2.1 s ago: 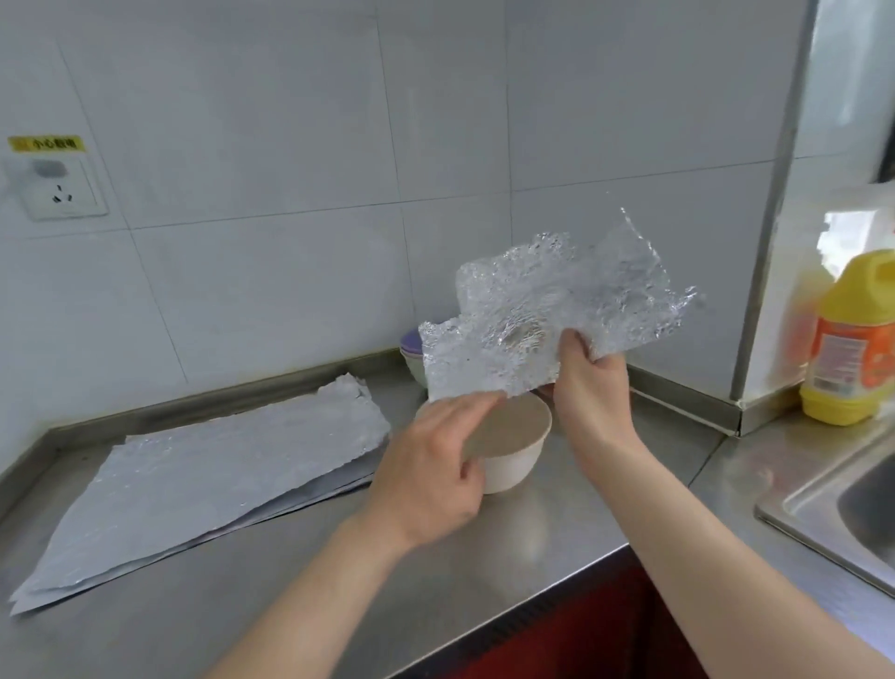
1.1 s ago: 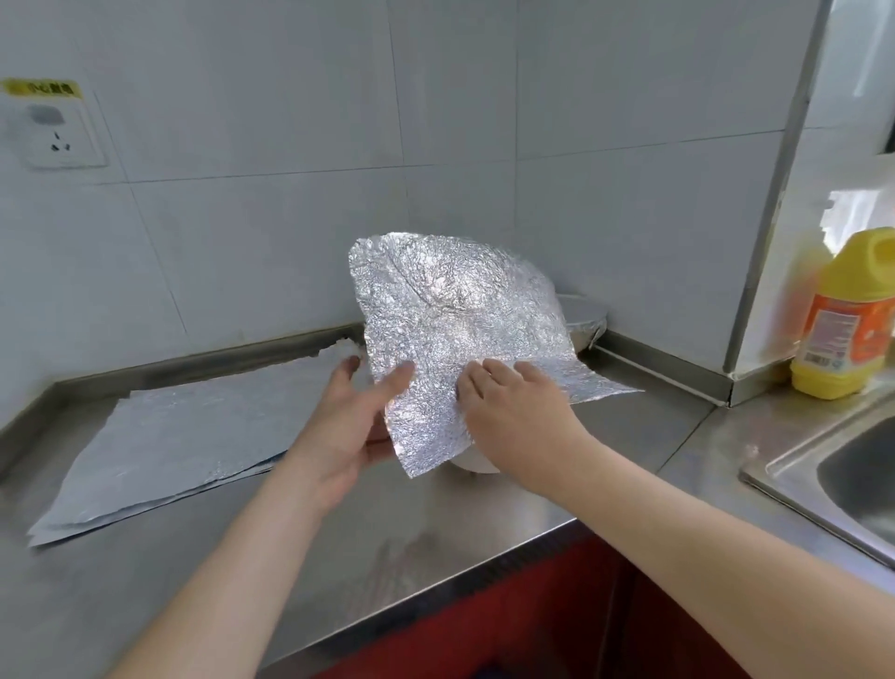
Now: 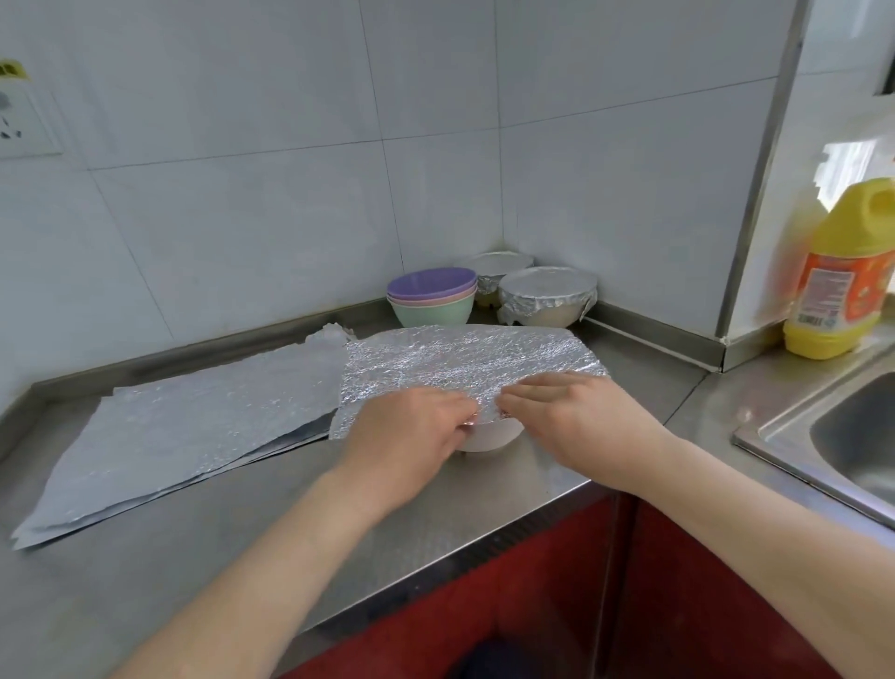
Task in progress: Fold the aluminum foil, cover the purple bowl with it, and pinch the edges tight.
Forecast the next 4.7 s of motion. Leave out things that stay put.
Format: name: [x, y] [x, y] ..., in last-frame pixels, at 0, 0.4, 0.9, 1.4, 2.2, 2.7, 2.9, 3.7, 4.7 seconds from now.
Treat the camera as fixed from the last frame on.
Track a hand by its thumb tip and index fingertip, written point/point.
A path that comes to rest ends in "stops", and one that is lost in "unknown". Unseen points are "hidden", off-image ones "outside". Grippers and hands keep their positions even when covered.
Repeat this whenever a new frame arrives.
crinkled aluminum foil sheet: [468, 368] [480, 371] [471, 373] [477, 369] [469, 373] [469, 373] [476, 385] [478, 387] [470, 371]
left hand: [465, 433]/[468, 419] [463, 419]/[480, 422] [457, 420]/[466, 410] [493, 401]/[488, 398] [482, 410]/[487, 403] [485, 422]/[491, 404] [484, 425]/[489, 406] [480, 427]/[483, 418] [476, 410]/[471, 412]
right hand: [532, 413]/[506, 413] [544, 411]/[526, 410] [536, 409]/[520, 405] [548, 404]/[537, 409] [501, 410]/[499, 411] [504, 406]/[493, 391] [555, 368]/[552, 340] [567, 387]/[574, 343] [494, 426]/[494, 414]

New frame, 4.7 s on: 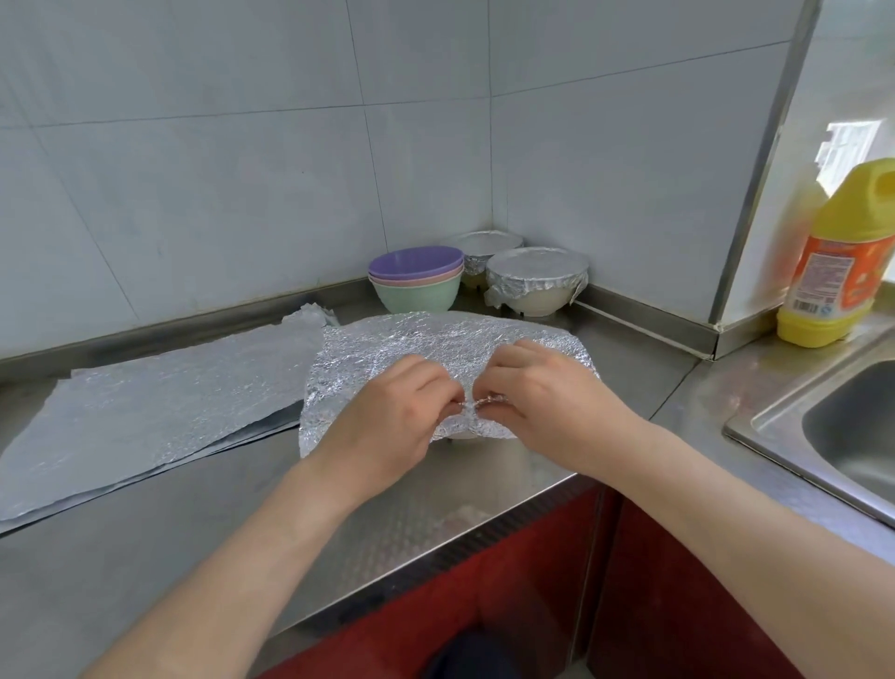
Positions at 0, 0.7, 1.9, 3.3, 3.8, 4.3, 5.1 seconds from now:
crinkled aluminum foil sheet: [453, 357] [452, 369] [453, 376] [464, 375] [477, 365] [470, 373] [478, 374]
beige bowl: [468, 440] [469, 461] hidden hidden hidden hidden hidden
left hand: [459, 400]/[454, 401] [467, 419]/[458, 423] [483, 422]/[480, 412] [453, 430]/[456, 417] [460, 419]/[453, 422] [472, 432]/[473, 422] [451, 419]/[455, 406]
right hand: [478, 416]/[478, 404] [480, 437]/[479, 428] [484, 434]/[482, 422] [468, 441]/[473, 422] [450, 440]/[462, 425] [465, 435]/[467, 426] [482, 401]/[474, 400]

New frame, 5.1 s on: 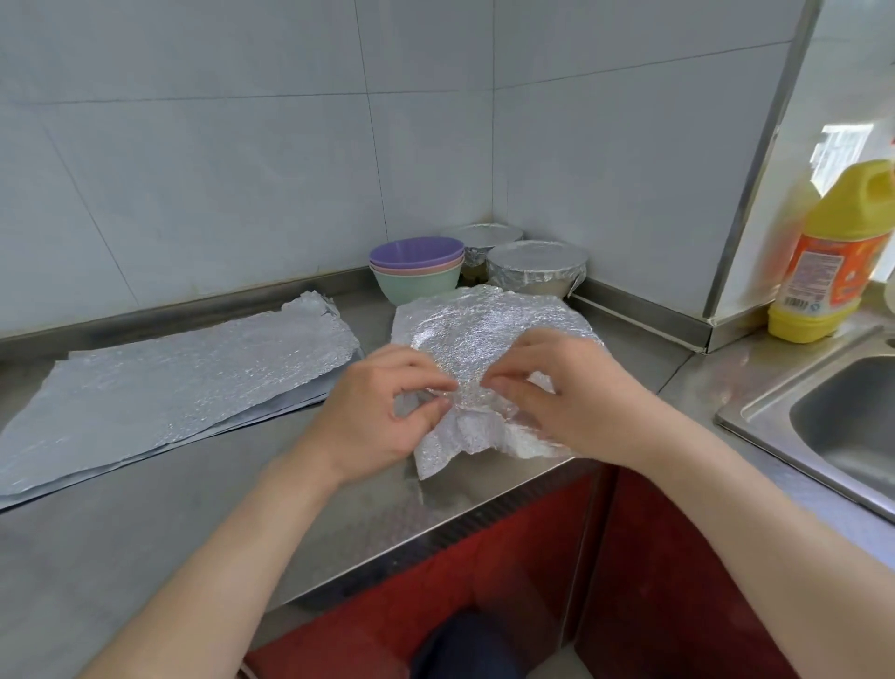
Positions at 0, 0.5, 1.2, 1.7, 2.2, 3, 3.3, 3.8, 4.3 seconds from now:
crinkled aluminum foil sheet: [482, 357] [504, 344] [511, 344] [502, 354] [518, 345] [509, 348] [517, 346] [501, 357] [502, 351]
left hand: [455, 400]/[459, 388] [480, 412]/[478, 405] [480, 409]/[474, 407] [487, 409]/[491, 399] [465, 401]/[467, 402] [474, 412]/[469, 407] [458, 407]/[463, 403] [479, 414]/[481, 405] [475, 411]/[469, 409]
right hand: [486, 383]/[478, 383] [483, 423]/[484, 412] [464, 423]/[476, 421] [483, 419]/[480, 412] [478, 430]/[485, 425] [475, 426]/[478, 416] [467, 434]/[473, 423] [480, 416]/[480, 412] [494, 437]/[494, 423]

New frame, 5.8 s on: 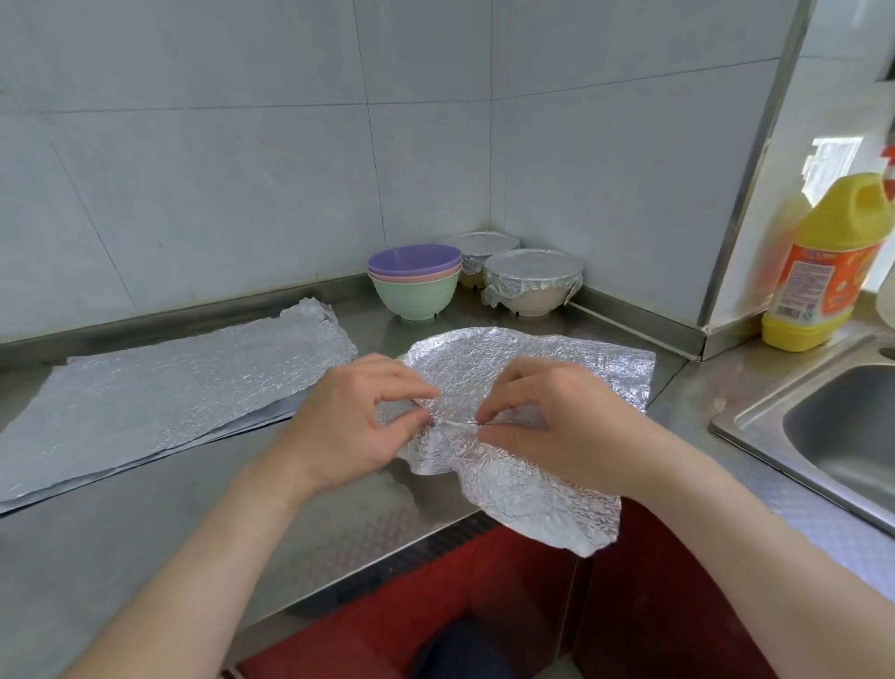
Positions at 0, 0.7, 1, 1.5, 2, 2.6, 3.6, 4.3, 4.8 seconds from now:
crinkled aluminum foil sheet: [489, 392] [484, 375] [477, 416] [476, 393] [479, 374] [475, 395] [469, 379] [484, 391] [477, 403]
left hand: [431, 411]/[442, 394] [453, 427]/[459, 421] [406, 399]/[435, 394] [458, 435]/[461, 423] [442, 423]/[454, 418] [465, 434]/[467, 420] [457, 421]/[459, 401] [463, 417]/[466, 405] [441, 406]/[447, 396]
right hand: [471, 429]/[469, 416] [460, 438]/[467, 432] [477, 399]/[472, 406] [454, 437]/[459, 426] [472, 463]/[474, 447] [470, 430]/[468, 425] [458, 404]/[458, 404] [493, 450]/[499, 430] [496, 408]/[494, 402]

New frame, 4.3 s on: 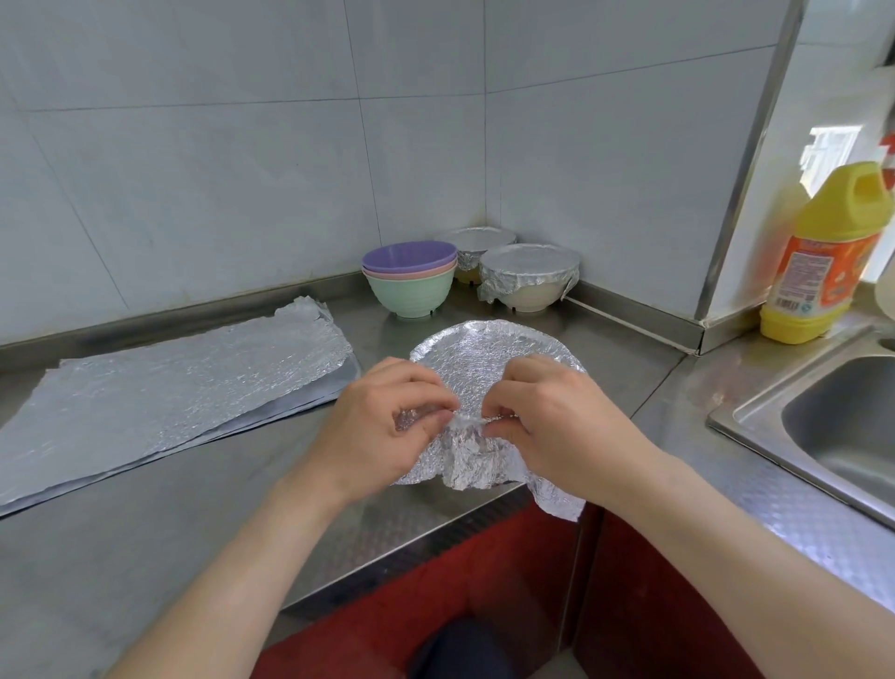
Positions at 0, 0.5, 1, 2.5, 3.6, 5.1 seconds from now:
crinkled aluminum foil sheet: [478, 389] [471, 401] [476, 390] [479, 405] [477, 415] [483, 382]
left hand: [457, 416]/[460, 403] [434, 405]/[441, 395] [479, 427]/[475, 420] [447, 331]/[440, 346] [475, 384]/[471, 379] [500, 433]/[494, 414]
right hand: [489, 448]/[494, 428] [490, 406]/[488, 400] [474, 436]/[482, 424] [493, 322]/[491, 327] [474, 376]/[474, 375] [487, 440]/[491, 424]

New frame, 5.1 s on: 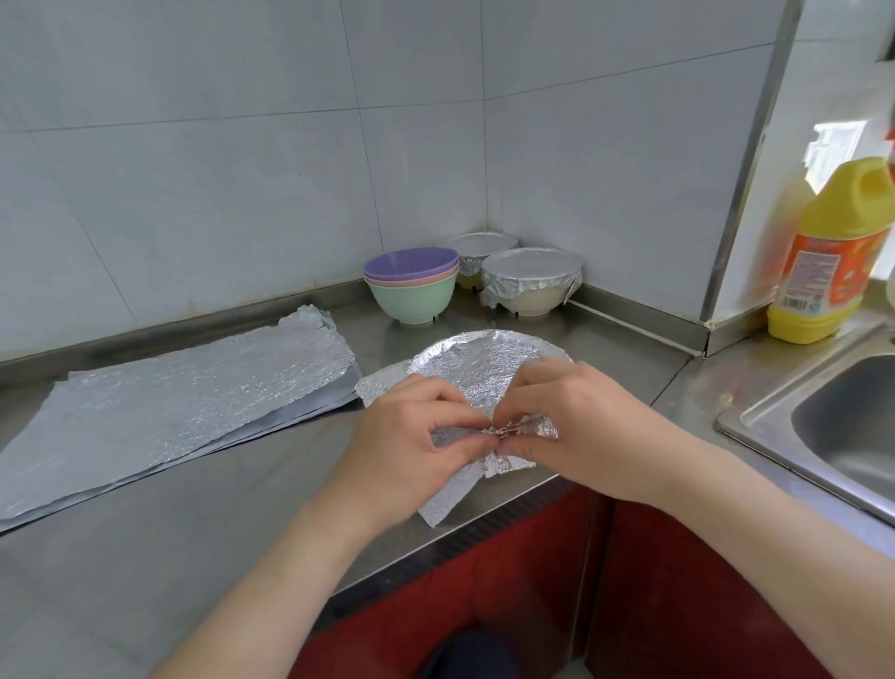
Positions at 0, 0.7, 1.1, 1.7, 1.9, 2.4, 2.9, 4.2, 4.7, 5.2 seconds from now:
crinkled aluminum foil sheet: [482, 389] [483, 393] [486, 381] [486, 388] [487, 383] [484, 375] [484, 387] [491, 381] stops
left hand: [500, 441]/[495, 421] [462, 422]/[463, 403] [497, 428]/[499, 421] [462, 414]/[465, 398] [494, 424]/[491, 413] [492, 420]/[491, 402] [466, 413]/[463, 409] [517, 413]/[508, 414] [524, 412]/[516, 413] [524, 409]/[517, 406]
right hand: [487, 448]/[492, 431] [510, 418]/[502, 406] [503, 436]/[503, 429] [527, 418]/[519, 403] [502, 438]/[500, 421] [505, 426]/[504, 420] [521, 423]/[526, 420] [527, 411]/[521, 410] [546, 393]/[529, 382] [551, 390]/[548, 351]

